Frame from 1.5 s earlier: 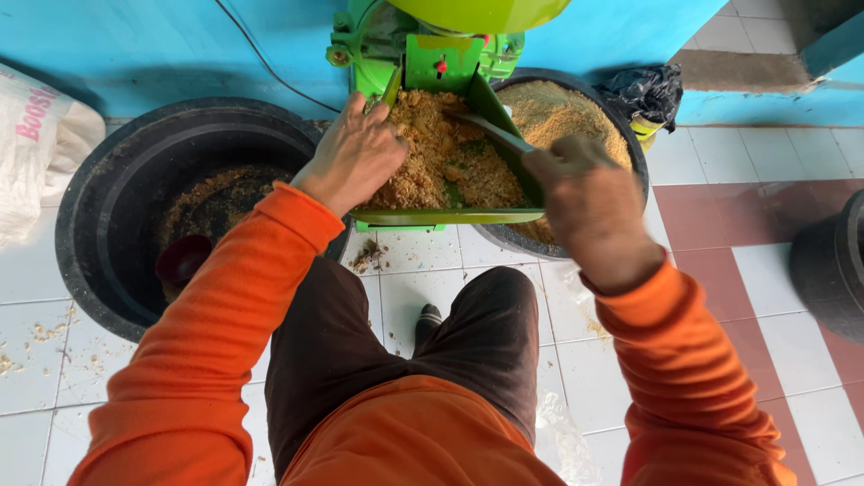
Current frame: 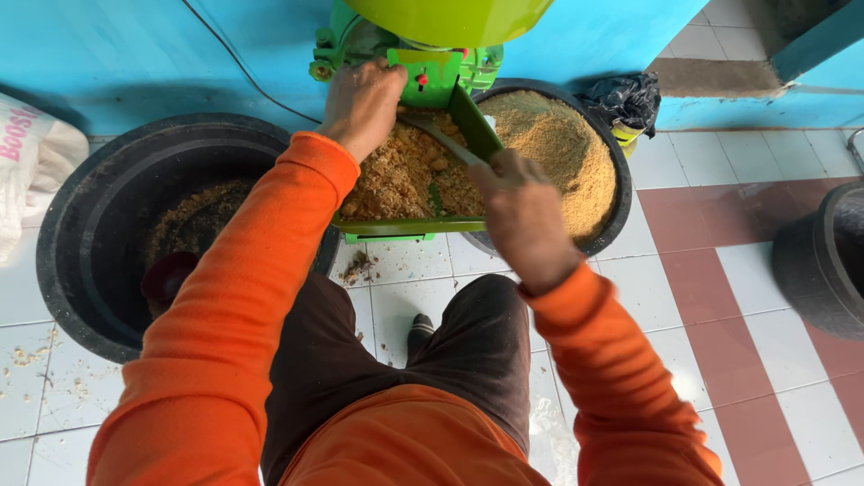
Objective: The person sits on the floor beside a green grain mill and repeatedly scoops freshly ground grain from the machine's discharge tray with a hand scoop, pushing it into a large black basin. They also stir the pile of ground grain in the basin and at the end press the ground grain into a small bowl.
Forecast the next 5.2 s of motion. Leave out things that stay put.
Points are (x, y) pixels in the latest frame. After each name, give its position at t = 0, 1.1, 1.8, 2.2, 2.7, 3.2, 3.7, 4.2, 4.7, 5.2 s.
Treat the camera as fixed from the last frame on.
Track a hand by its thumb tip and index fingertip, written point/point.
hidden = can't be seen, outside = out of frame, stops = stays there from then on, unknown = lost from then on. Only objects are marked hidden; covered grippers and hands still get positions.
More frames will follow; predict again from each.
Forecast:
wooden spatula: (459, 151) (454, 154) (489, 171) (452, 153) (493, 187) (470, 156) (473, 172) (468, 167) (512, 165) (545, 176)
left hand: (377, 96)/(388, 88) (395, 122)/(399, 114) (405, 186)/(397, 179) (409, 186)/(396, 183) (413, 185)/(400, 182) (411, 183)/(402, 175) (409, 187)/(398, 182) (409, 188)/(398, 183) (406, 183)/(397, 185) (401, 166)/(410, 139)
right hand: (497, 184)/(479, 172) (492, 190)/(475, 179) (523, 211)/(502, 194) (466, 193)/(468, 179) (518, 228)/(518, 216) (486, 184)/(484, 179) (492, 208)/(491, 197) (486, 200)/(484, 192) (564, 222)/(566, 210) (604, 262)/(604, 249)

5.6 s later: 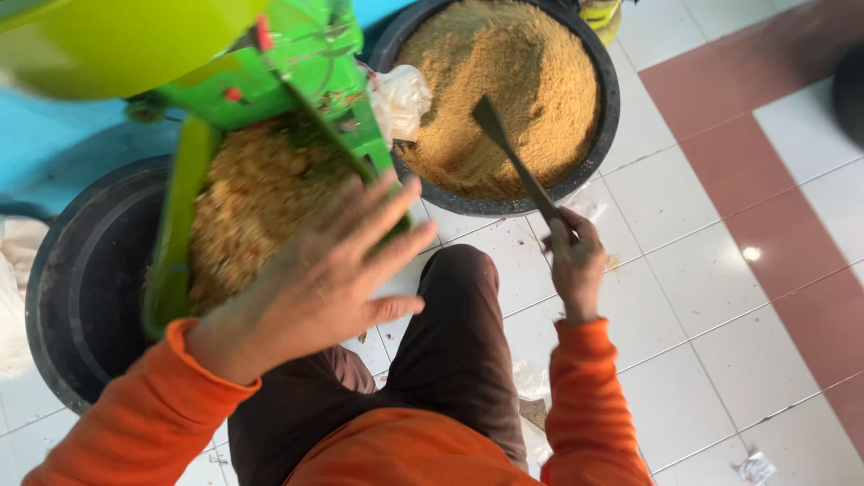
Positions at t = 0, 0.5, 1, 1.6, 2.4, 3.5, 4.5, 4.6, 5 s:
wooden spatula: (524, 173) (477, 147) (457, 137) (454, 121) (495, 167) (506, 179) (483, 180) (488, 180) (506, 171)
clear plastic spout bag: (398, 101) (398, 101) (398, 101) (398, 101) (407, 81) (389, 104) (423, 102) (423, 102) (396, 89)
left hand: (416, 302)/(425, 223) (416, 275)/(449, 224) (421, 263)/(442, 235) (422, 266)/(430, 253) (424, 118)/(429, 116) (382, 136)/(370, 121) (709, 410)/(742, 449) (656, 341)/(683, 373) (418, 143)/(423, 125)
right hand: (558, 220)/(561, 212) (517, 147)/(522, 154) (511, 134)/(509, 144) (494, 117)/(496, 122) (518, 171)/(529, 173) (525, 200)/(531, 196) (482, 198)/(489, 188) (488, 198)/(494, 190) (512, 197)/(519, 189)

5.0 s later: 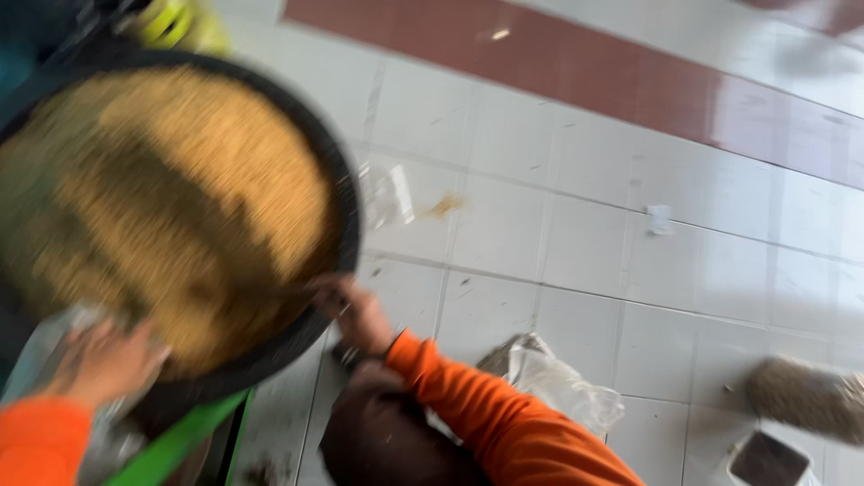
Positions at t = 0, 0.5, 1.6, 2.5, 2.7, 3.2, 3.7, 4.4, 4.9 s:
wooden spatula: (286, 289) (241, 265) (173, 291) (174, 288) (174, 289) (173, 289) (208, 295) (251, 303) (229, 326)
clear plastic spout bag: (61, 351) (83, 345) (44, 351) (49, 336) (60, 337) (47, 343) (94, 400) (64, 336) (25, 359)
left hand: (172, 346)/(153, 316) (131, 369)/(128, 357) (146, 327)/(155, 319) (137, 323)/(149, 315) (138, 326)/(148, 314) (141, 321)/(152, 310) (101, 341)/(114, 331) (132, 323)/(135, 305) (114, 323)/(114, 322)
right hand: (322, 301)/(318, 286) (302, 213)/(298, 217) (151, 254)/(155, 258) (159, 259)/(171, 272) (60, 359)/(74, 362) (159, 271)/(150, 274) (65, 370)/(31, 377) (304, 278)/(303, 273) (248, 319)/(197, 314)

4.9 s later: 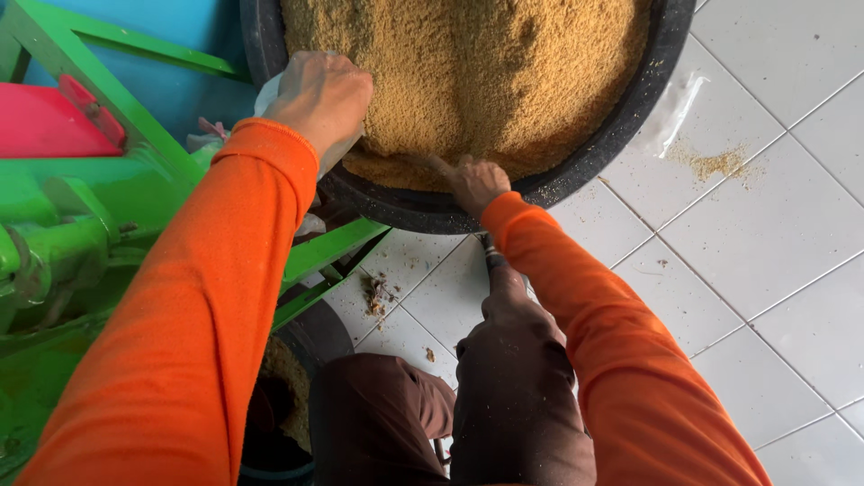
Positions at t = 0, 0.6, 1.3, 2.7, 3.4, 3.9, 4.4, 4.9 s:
wooden spatula: (429, 163) (480, 77) (427, 150) (446, 92) (426, 185) (457, 141) (482, 90) outside
clear plastic spout bag: (277, 94) (319, 121) (322, 138) (327, 144) (328, 151) (314, 91) (299, 158) (299, 158)
left hand: (348, 101)/(347, 98) (347, 96)/(346, 96) (367, 106)/(360, 104) (375, 119)/(375, 112) (391, 117)/(375, 117) (365, 123)/(367, 121) (404, 207)/(424, 173) outside
right hand: (449, 167)/(410, 133) (510, 110)/(490, 58) (461, 157)/(422, 127) (477, 111)/(455, 62) (448, 193)/(429, 175) (479, 154)/(455, 107) (498, 108)/(500, 84) (471, 26)/(470, 14)

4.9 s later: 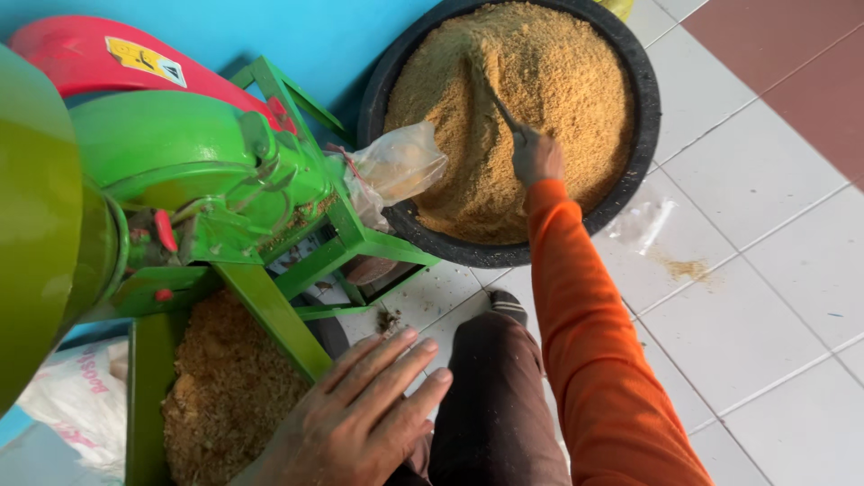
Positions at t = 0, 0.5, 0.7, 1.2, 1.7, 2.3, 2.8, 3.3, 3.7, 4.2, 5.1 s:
wooden spatula: (502, 109) (499, 181) (509, 208) (505, 208) (527, 170) (283, 430) (222, 391) (204, 401) (161, 455) (189, 448) (242, 458)
left hand: (428, 419)/(443, 366) (418, 408)/(422, 367) (424, 402)/(422, 364) (427, 399)/(412, 362) (394, 410)/(373, 387) (257, 369)/(254, 353) (258, 376)/(247, 353) (261, 375)/(249, 354) (253, 381)/(245, 365) (256, 386)/(249, 374) (260, 384)/(250, 369)
right hand: (514, 129)/(514, 123) (525, 217)/(538, 216) (529, 241)/(549, 242) (527, 247)/(544, 244) (592, 252)/(589, 236) (361, 474)/(367, 475) (282, 415)/(284, 422) (261, 423)/(254, 431) (228, 482)/outside outside outside

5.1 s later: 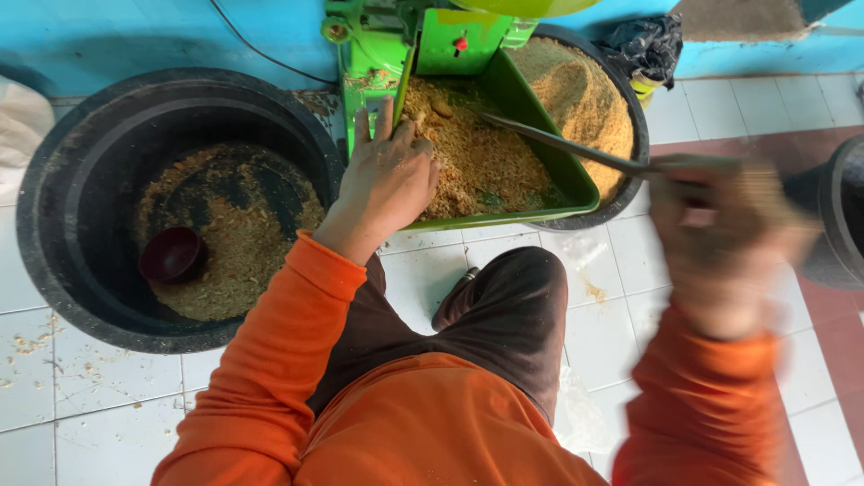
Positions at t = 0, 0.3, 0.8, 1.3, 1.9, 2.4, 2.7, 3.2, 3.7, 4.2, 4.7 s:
wooden spatula: (587, 153) (715, 198) (532, 145) (513, 125) (511, 150) (508, 159) (507, 151) (500, 132) (523, 130) (520, 144) (573, 158)
left hand: (437, 165)/(417, 153) (457, 218)/(457, 184) (443, 185)/(441, 158) (436, 175)/(424, 161) (419, 162)/(422, 157) (415, 164)/(422, 156) (412, 164)/(425, 155) (414, 164)/(431, 151) (415, 159)/(424, 146) (419, 160)/(412, 146) (418, 156)/(408, 153)
right hand: (669, 180)/(676, 184) (743, 230)/(759, 223) (572, 179)/(581, 174) (547, 164)/(556, 163) (555, 186)/(570, 186) (533, 196)/(547, 193) (530, 184)/(545, 182) (521, 169)/(527, 168) (551, 170)/(561, 165) (550, 183)/(562, 178) (638, 198)/(651, 192)

